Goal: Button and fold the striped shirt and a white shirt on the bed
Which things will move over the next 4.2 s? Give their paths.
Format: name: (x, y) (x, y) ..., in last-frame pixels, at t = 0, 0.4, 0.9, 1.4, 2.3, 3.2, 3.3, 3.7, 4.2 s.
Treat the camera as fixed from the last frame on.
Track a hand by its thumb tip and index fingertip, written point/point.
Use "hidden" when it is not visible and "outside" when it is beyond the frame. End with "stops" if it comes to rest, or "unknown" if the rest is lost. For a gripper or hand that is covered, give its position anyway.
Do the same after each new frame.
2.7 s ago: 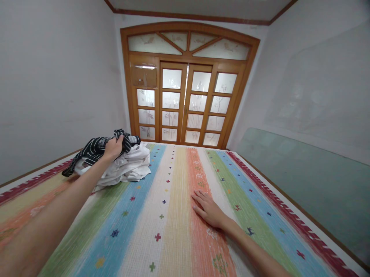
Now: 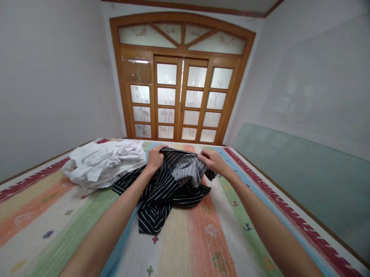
black shirt with white stripes: (168, 183) (178, 173) (175, 171) (182, 173) (176, 205) (180, 200) (179, 198) (177, 196) (176, 193)
left hand: (160, 155)/(170, 148) (160, 146)/(168, 138) (153, 141)/(153, 143) (155, 135)/(155, 134) (148, 175)/(147, 172) (161, 183)/(158, 172) (161, 180)/(157, 170) (159, 172)/(152, 164) (185, 168)/(182, 164)
right hand: (198, 157)/(200, 162) (209, 146)/(214, 148) (224, 136)/(226, 142) (277, 109)/(267, 116) (219, 184)/(217, 182) (225, 185)/(229, 185) (226, 182)/(228, 183) (228, 169)/(228, 174) (215, 164)/(210, 166)

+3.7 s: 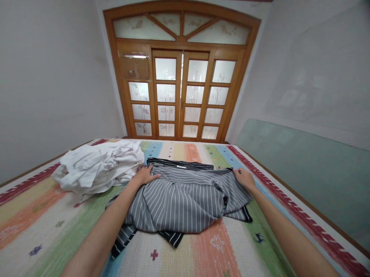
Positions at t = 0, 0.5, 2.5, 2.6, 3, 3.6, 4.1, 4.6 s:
left hand: (159, 175)/(152, 165) (186, 170)/(184, 166) (183, 154)/(184, 156) (181, 165)/(178, 159) (179, 176)/(179, 168) (180, 180)/(179, 169) (178, 181)/(178, 169) (178, 181)/(179, 174)
right hand: (233, 170)/(233, 175) (220, 165)/(214, 167) (194, 243)/(195, 249) (203, 204)/(206, 213) (218, 191)/(217, 187) (203, 184)/(196, 179) (235, 169)/(230, 165) (251, 175)/(247, 172)

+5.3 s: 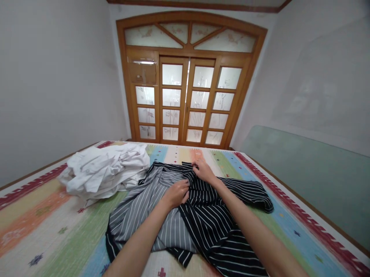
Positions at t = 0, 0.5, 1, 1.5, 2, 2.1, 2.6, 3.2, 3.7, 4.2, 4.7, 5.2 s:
left hand: (188, 193)/(191, 193) (188, 192)/(190, 193) (187, 192)/(191, 188) (187, 191)/(191, 187) (181, 178)/(182, 178) (178, 174)/(180, 173) (172, 172)/(177, 170) (167, 164)/(167, 166) (171, 170)/(165, 169) unknown
right hand: (195, 168)/(191, 168) (192, 170)/(191, 168) (203, 167)/(207, 169) (207, 174)/(204, 171) (214, 170)/(206, 168) (214, 171)/(206, 168) (214, 172)/(208, 171) (215, 174)/(213, 175) (215, 174)/(218, 176) (207, 164)/(207, 167) (202, 170)/(196, 165) (199, 168)/(196, 168)

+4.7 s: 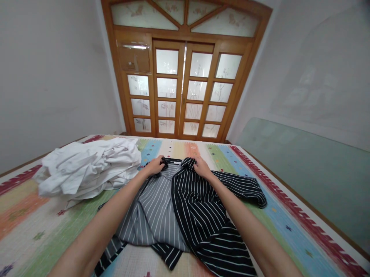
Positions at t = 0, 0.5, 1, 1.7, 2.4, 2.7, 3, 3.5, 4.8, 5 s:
black shirt with white stripes: (175, 208) (173, 209) (174, 209) (174, 208) (175, 208) (173, 209) (178, 219) (191, 225) (184, 217) (184, 216)
left hand: (163, 165)/(166, 158) (161, 167)/(167, 157) (163, 167)/(167, 159) (129, 189)/(133, 178) (115, 212)/(113, 208) (106, 180)/(107, 173) (113, 180)/(110, 168) (189, 242)/(193, 203) (130, 175)/(132, 173) (139, 172)/(140, 171)
right hand: (196, 165)/(189, 160) (193, 163)/(190, 162) (195, 160)/(192, 162) (221, 188)/(219, 188) unknown

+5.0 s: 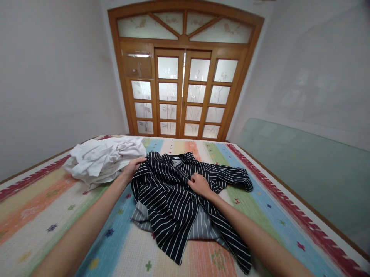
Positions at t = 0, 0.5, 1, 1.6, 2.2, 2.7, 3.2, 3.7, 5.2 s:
left hand: (146, 161)/(147, 160) (144, 162)/(145, 159) (146, 164)/(143, 166) (147, 150)/(144, 150) (165, 167)/(169, 164) (171, 163)/(172, 152) (174, 155)/(175, 156) (180, 160)/(181, 155) (129, 180)/(128, 182)
right hand: (190, 181)/(192, 186) (192, 181)/(192, 185) (196, 179)/(196, 183) (196, 180)/(196, 183) (193, 181)/(194, 186) (196, 170)/(196, 165) (199, 169)/(201, 163) (199, 169)/(201, 163) (253, 196)/(249, 195)

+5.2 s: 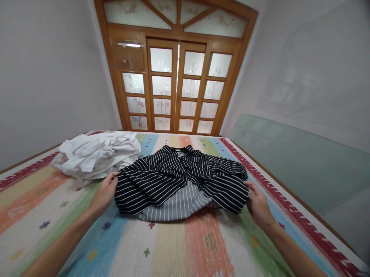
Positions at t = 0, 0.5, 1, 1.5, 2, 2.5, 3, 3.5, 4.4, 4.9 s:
black shirt with white stripes: (182, 182) (181, 197) (182, 199) (183, 201) (183, 202) (184, 206) (184, 205) (183, 204) (180, 202) (181, 195)
left hand: (125, 174)/(124, 177) (115, 215)/(124, 196) (138, 208)/(143, 209) (136, 227)/(148, 216) (155, 205)/(154, 210) (163, 189)/(160, 190) (179, 188)/(177, 182) (182, 169)/(176, 172) (179, 165)/(177, 167) (178, 162)/(172, 156)
right hand: (243, 185)/(239, 184) (245, 200)/(238, 195) (230, 220)/(224, 219) (222, 196)/(223, 195) (216, 186)/(219, 190) (196, 210)/(203, 220) (195, 194)/(192, 193) (189, 180)/(188, 181) (180, 195)/(182, 201) (185, 157)/(183, 159)

